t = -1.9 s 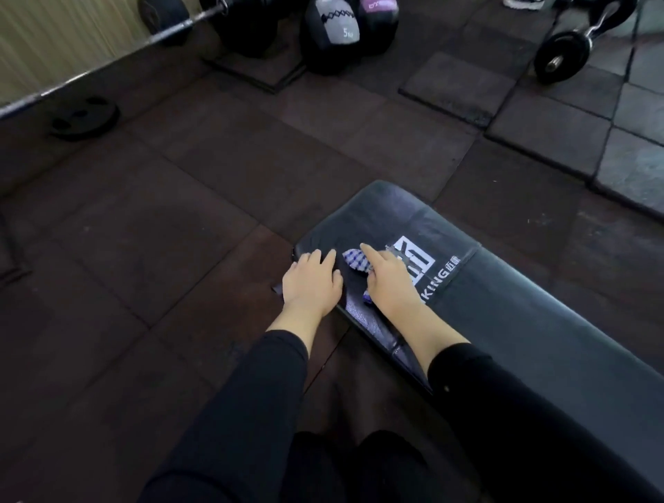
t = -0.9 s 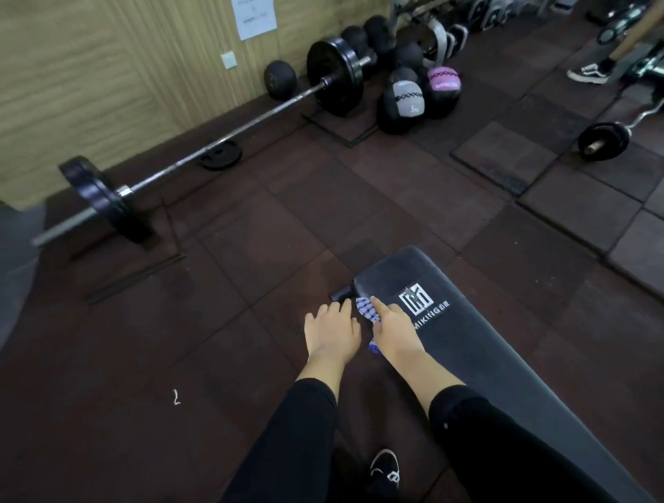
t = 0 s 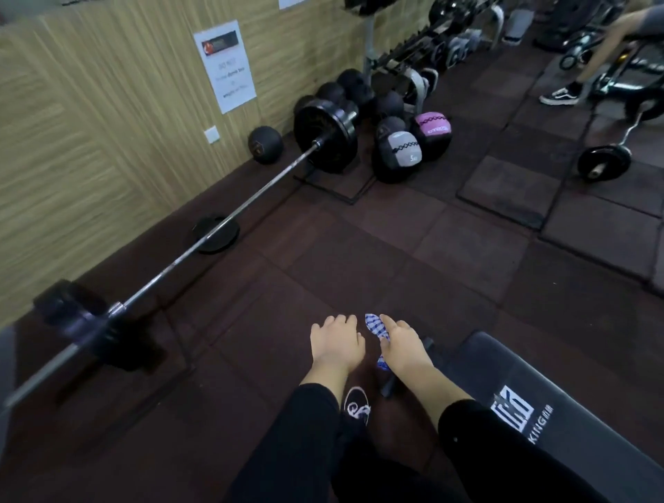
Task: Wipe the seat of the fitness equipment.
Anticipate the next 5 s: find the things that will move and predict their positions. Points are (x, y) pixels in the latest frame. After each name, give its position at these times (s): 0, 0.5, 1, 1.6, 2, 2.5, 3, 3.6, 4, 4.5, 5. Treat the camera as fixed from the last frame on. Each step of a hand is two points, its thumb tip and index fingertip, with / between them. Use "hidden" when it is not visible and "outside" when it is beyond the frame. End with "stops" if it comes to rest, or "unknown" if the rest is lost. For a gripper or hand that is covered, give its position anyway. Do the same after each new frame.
blue and white checkered cloth: (380, 334) (411, 226) (480, 209) outside outside outside outside outside hidden hidden hidden
left hand: (359, 329)/(352, 316) (393, 215)/(390, 214) (470, 186)/(476, 185) outside outside outside outside outside unknown
right hand: (387, 337)/(385, 310) (408, 237)/(421, 216) (464, 217)/(490, 209) (657, 243)/outside outside outside outside outside unknown

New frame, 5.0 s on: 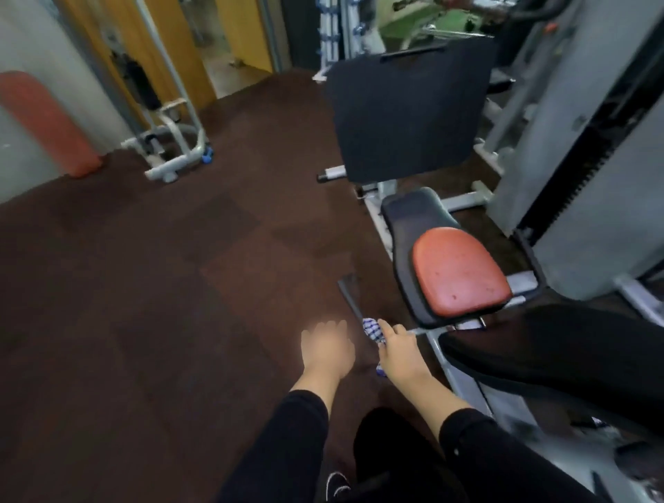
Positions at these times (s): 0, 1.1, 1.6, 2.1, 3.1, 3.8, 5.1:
blue and white checkered cloth: (376, 336) (448, 279) (451, 283) (449, 290) (462, 290) (468, 293) (496, 276)
left hand: (349, 335)/(343, 317) (442, 258)/(455, 256) (446, 267)/(462, 266) (441, 271)/(457, 270) (440, 272)/(457, 270) (440, 272)/(457, 270) (462, 264)/(475, 259)
right hand: (380, 356)/(383, 315) (442, 282)/(453, 283) (446, 279)/(465, 286) (440, 282)/(455, 284) (454, 284)/(471, 284) (460, 287)/(477, 290) (490, 269)/(501, 268)

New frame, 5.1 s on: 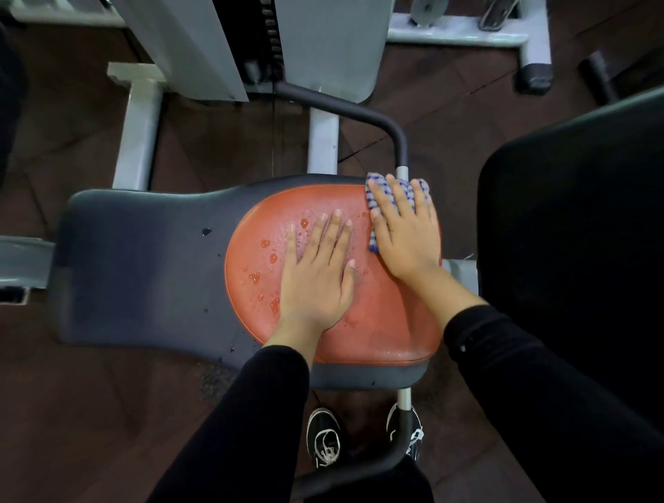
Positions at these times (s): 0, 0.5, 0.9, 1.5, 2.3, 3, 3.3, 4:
blue and white checkered cloth: (395, 205) (410, 250) (413, 206) (411, 199) (385, 204) (329, 204) (380, 214) (364, 204)
left hand: (349, 259)/(343, 222) (348, 260)/(342, 222) (348, 261)/(342, 223) (347, 259)/(342, 222) (333, 253)/(326, 217) (266, 242)/(258, 210) stops
right hand: (379, 209)/(378, 182) (390, 257)/(396, 224) (414, 205)/(416, 183) (403, 200)/(405, 177) (366, 213)/(376, 182) (303, 210)/(304, 180) (369, 223)/(365, 192) (347, 209)/(346, 181)

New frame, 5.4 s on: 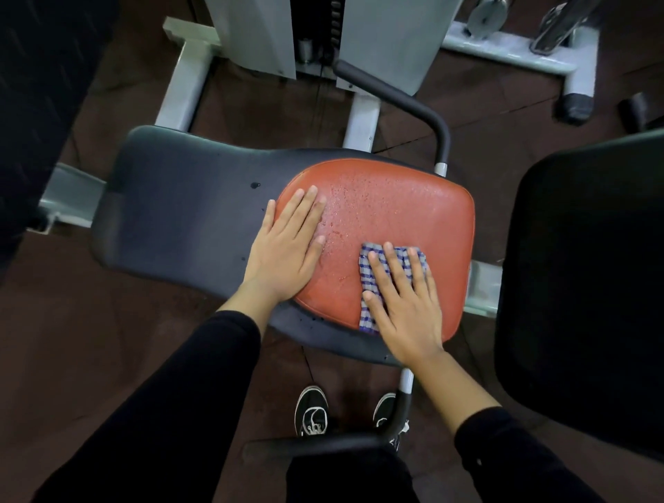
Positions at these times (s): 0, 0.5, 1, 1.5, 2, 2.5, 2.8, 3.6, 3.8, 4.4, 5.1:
blue and white checkered cloth: (391, 280) (345, 288) (346, 267) (366, 266) (362, 305) (354, 276) (358, 264) (306, 225) (298, 227) (327, 197) (289, 205)
left hand: (320, 233)/(317, 198) (315, 231)/(318, 198) (315, 231)/(319, 199) (315, 230)/(318, 198) (314, 229)/(318, 197) (315, 229)/(318, 197) (314, 228)/(317, 197) (285, 257)/(261, 234) stops
right hand: (370, 291)/(377, 253) (322, 303)/(325, 264) (325, 272)/(336, 238) (343, 271)/(359, 236) (370, 314)/(358, 284) (356, 284)/(353, 253) (349, 248)/(352, 226) (308, 242)/(292, 218) (301, 242)/(281, 223) (325, 211)/(314, 190) (289, 222)/(275, 202)

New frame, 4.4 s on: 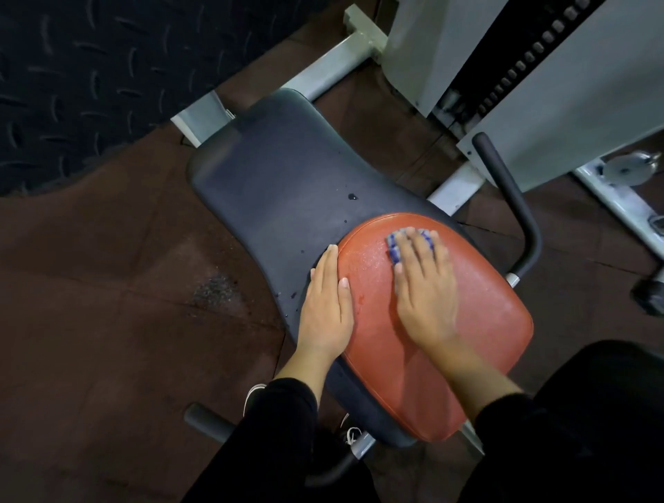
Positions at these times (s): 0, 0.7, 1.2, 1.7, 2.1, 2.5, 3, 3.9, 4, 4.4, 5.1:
blue and white checkered cloth: (411, 249) (374, 235) (395, 258) (378, 233) (380, 251) (370, 271) (347, 268) (340, 317) (367, 306) (417, 217) (355, 289)
left hand: (341, 276)/(331, 245) (340, 276)/(331, 245) (341, 276)/(332, 245) (337, 277)/(330, 244) (409, 258)/(400, 223) (397, 295)/(392, 251) (371, 279)/(361, 240) (365, 344)/(364, 298) (387, 343)/(395, 297) (445, 245)/(447, 210) (389, 312)/(385, 266)
right hand: (403, 260)/(402, 235) (366, 249)/(363, 224) (381, 271)/(391, 244) (367, 247)/(370, 219) (427, 243)/(421, 219) (425, 250)/(428, 224) (427, 248)/(429, 223) (449, 253)/(430, 226) (454, 253)/(438, 222) (479, 259)/(471, 228) (438, 293)/(431, 273)

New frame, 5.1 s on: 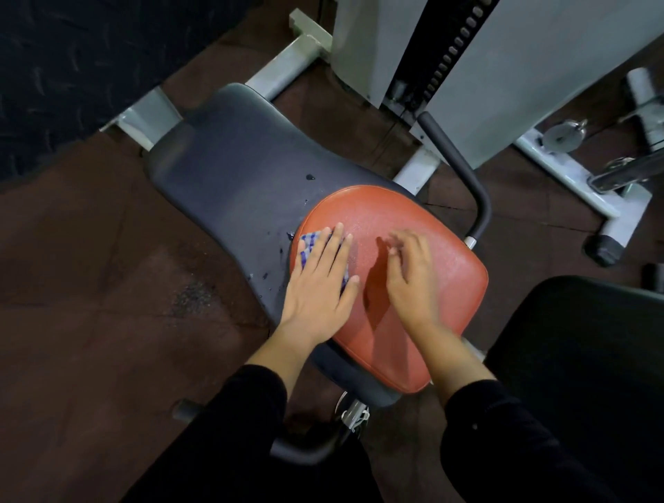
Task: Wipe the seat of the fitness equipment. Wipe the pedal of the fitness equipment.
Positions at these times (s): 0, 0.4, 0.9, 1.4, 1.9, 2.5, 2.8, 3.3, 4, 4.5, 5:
blue and white checkered cloth: (320, 257) (329, 262) (354, 251) (344, 300) outside hidden hidden hidden hidden hidden outside
left hand: (353, 273)/(345, 233) (311, 257)/(307, 225) (318, 264)/(313, 229) (303, 321)/(288, 282) outside unknown
right hand: (395, 250)/(387, 234) (340, 276)/(342, 242) (354, 268)/(364, 235) (356, 314)/(344, 275) outside/(107, 448) unknown

